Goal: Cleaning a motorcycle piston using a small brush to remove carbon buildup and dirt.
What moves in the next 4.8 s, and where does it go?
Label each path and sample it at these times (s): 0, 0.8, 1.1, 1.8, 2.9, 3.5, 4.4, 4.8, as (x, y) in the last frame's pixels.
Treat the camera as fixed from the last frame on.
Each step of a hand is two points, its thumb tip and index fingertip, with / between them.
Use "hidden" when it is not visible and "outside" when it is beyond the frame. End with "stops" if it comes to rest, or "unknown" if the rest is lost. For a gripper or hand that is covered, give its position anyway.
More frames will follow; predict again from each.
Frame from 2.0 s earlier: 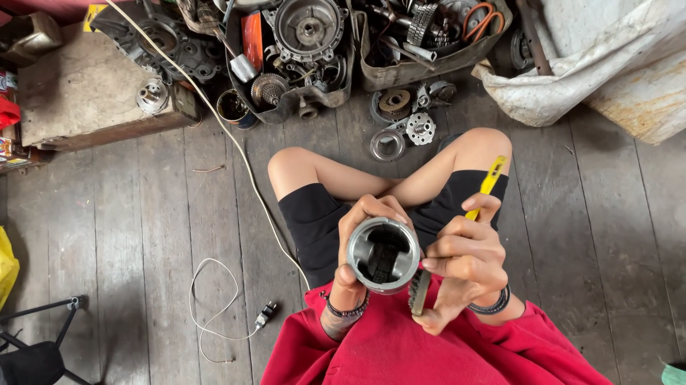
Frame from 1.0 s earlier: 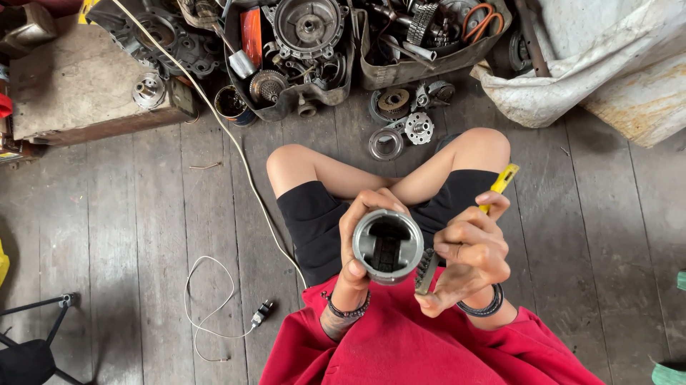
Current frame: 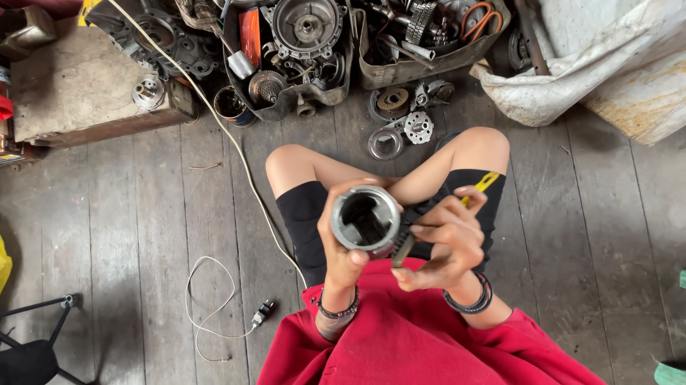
silver metal piston: (367, 220) (367, 223) (378, 227) (385, 228) (373, 227) (371, 221) stops
small yellow-handled wire brush: (439, 221) (439, 221) (453, 223) (459, 220) (446, 224) (446, 217) (440, 219) (440, 222)
left hand: (365, 263)/(375, 180) (367, 265)/(377, 183) (381, 268)/(388, 186) (389, 272)/(386, 187) (372, 268)/(377, 184) (371, 262)/(374, 179) (369, 257)/(368, 176) (368, 258)/(366, 177)
right hand: (386, 272)/(413, 234) (389, 271)/(415, 235) (397, 274)/(429, 234) (402, 272)/(436, 233) (390, 279)/(423, 237) (390, 274)/(419, 231) (382, 276)/(415, 234) (383, 277)/(413, 235)

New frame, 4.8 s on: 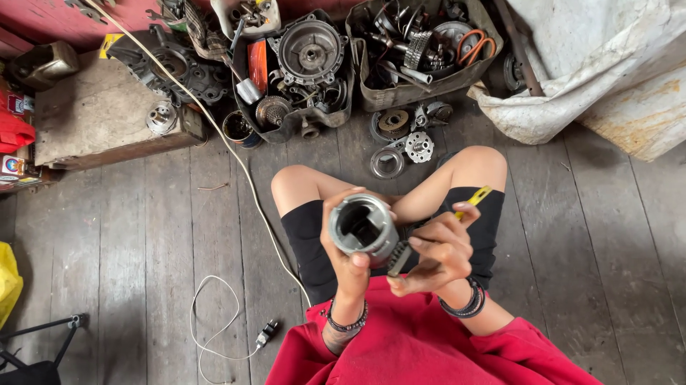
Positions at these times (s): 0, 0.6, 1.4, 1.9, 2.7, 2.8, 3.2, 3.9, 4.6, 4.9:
silver metal piston: (363, 228) (386, 241) (378, 246) (382, 253) (366, 250) (378, 256) (391, 240) (381, 224) (398, 239) (378, 227)
small yellow-handled wire brush: (435, 232) (454, 238) (441, 249) (446, 253) (432, 249) (440, 251) (444, 247) (428, 247) (452, 240) (426, 247)
left hand: (365, 265)/(364, 190) (386, 283)/(388, 198) (373, 290)/(390, 208) (371, 297)/(396, 216) (360, 303)/(374, 213) (373, 296)/(390, 220) (386, 281)/(400, 205) (368, 256)/(382, 190) (384, 265)/(404, 199) (366, 254)/(376, 188)
right hand: (380, 286)/(410, 245) (403, 291)/(434, 249) (397, 301)/(423, 259) (403, 312)/(429, 265) (399, 295)/(420, 256) (414, 288)/(431, 259) (417, 287)/(430, 246) (390, 288)/(411, 252) (421, 280)/(434, 242) (390, 287)/(408, 252)

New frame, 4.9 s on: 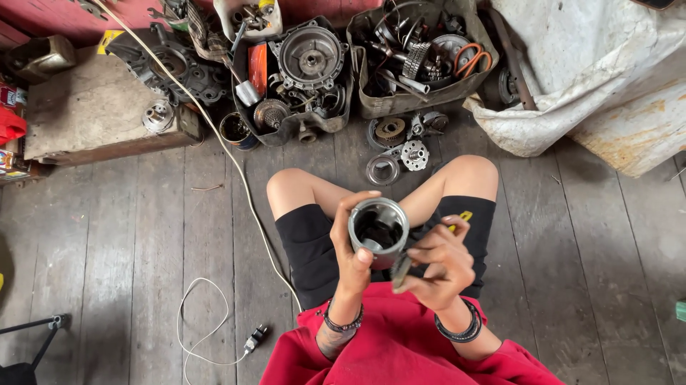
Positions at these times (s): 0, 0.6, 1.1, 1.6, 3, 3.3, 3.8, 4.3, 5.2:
silver metal piston: (378, 230) (392, 241) (383, 223) (389, 248) (367, 232) (372, 237) (374, 236) (374, 249) (371, 242)
small yellow-handled wire brush: (424, 251) (445, 247) (425, 253) (433, 261) (424, 229) (437, 212) (441, 226) (443, 233) (430, 254)
left hand: (366, 256)/(376, 191) (377, 272)/(397, 199) (371, 251)/(386, 186) (404, 296)/(407, 223) (352, 267)/(383, 195) (369, 274)/(389, 212) (380, 270)/(386, 204) (367, 283)/(395, 218) (406, 282)/(375, 206)
right hand: (388, 290)/(407, 256) (411, 283)/(433, 247) (414, 267)/(417, 240) (424, 278)/(429, 252) (405, 247)/(408, 229) (406, 246)/(416, 222) (400, 271)/(414, 246) (404, 285)/(417, 252) (409, 253)/(429, 256)

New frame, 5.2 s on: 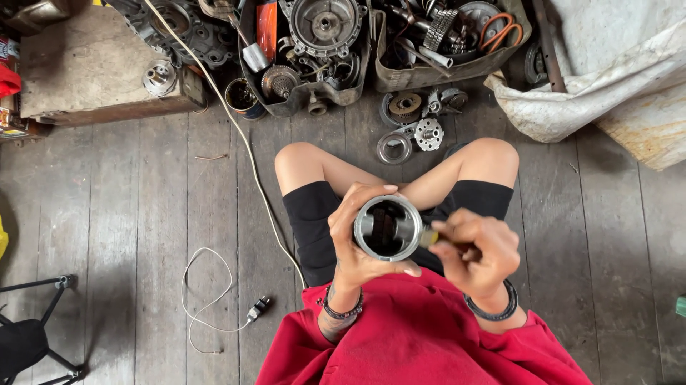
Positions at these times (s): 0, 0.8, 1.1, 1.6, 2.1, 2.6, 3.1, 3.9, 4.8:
silver metal piston: (388, 228) (388, 223) (388, 221) (389, 220) (396, 235) (394, 242) (391, 228) (401, 220) (410, 220)
small yellow-handled wire brush: (448, 243) (444, 249) (444, 245) (441, 253) (456, 232) (449, 225) (444, 235) (469, 223) (460, 239)
left hand: (424, 272)/(394, 189) (426, 265)/(392, 183) (426, 265)/(391, 184) (427, 265)/(391, 183) (426, 288)/(406, 196) (400, 295)/(398, 209) (354, 258)/(404, 194) (373, 236)/(409, 182) (400, 256)/(406, 187)
right hand: (426, 241)/(445, 245) (424, 242)/(441, 250) (421, 241)/(441, 249) (425, 249)/(437, 252) (440, 229)/(449, 227) (429, 223)/(440, 220) (434, 249)/(427, 231) (416, 263)/(435, 231) (413, 284)/(433, 249)

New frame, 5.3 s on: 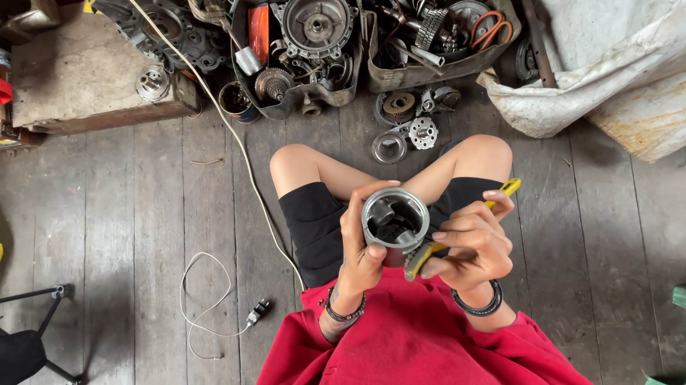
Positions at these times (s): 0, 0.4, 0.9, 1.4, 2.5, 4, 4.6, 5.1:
silver metal piston: (396, 225) (383, 220) (362, 206) (369, 209) (371, 205) (390, 222) (371, 201) (377, 216)
small yellow-handled wire brush: (457, 230) (435, 244) (410, 249) (428, 243) (427, 236) (443, 238) (405, 247) (429, 246)
left hand: (378, 256)/(396, 188) (373, 262)/(380, 183) (351, 244)/(358, 171) (360, 252)/(362, 171) (365, 235)/(364, 172) (362, 231)/(405, 181) (337, 221)/(354, 159) (372, 260)/(388, 183)
right hand: (416, 280)/(432, 238) (415, 263)/(419, 240) (392, 255)/(404, 244) (413, 249)/(422, 244) (406, 234)/(428, 246) (422, 240)/(432, 230) (386, 246)/(404, 246) (410, 247)/(420, 238)

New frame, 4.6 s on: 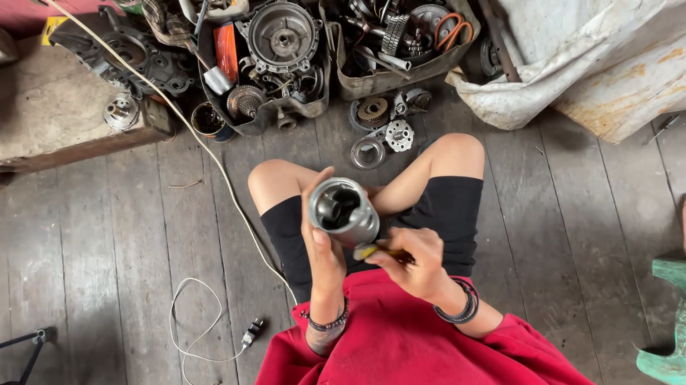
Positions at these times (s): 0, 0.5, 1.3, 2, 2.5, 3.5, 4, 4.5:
silver metal piston: (344, 211) (351, 225) (358, 228) (346, 221) (354, 229) (362, 223) (362, 229) (349, 224)
small yellow-handled wire brush: (384, 252) (406, 249) (413, 244) (395, 253) (411, 236) (416, 232) (419, 227) (397, 257)
left hand: (310, 234)/(325, 171) (348, 270)/(361, 191) (357, 261)/(365, 193) (340, 245)/(355, 190) (353, 252)/(361, 196) (355, 241)/(371, 196) (356, 256)/(371, 199) (351, 247)/(371, 193)
right hand: (364, 254)/(383, 251) (387, 252)/(398, 242) (396, 246)/(403, 234) (376, 257)/(393, 254) (392, 242)/(409, 234) (396, 236)/(416, 235) (410, 231)/(413, 225) (375, 258)/(394, 258)

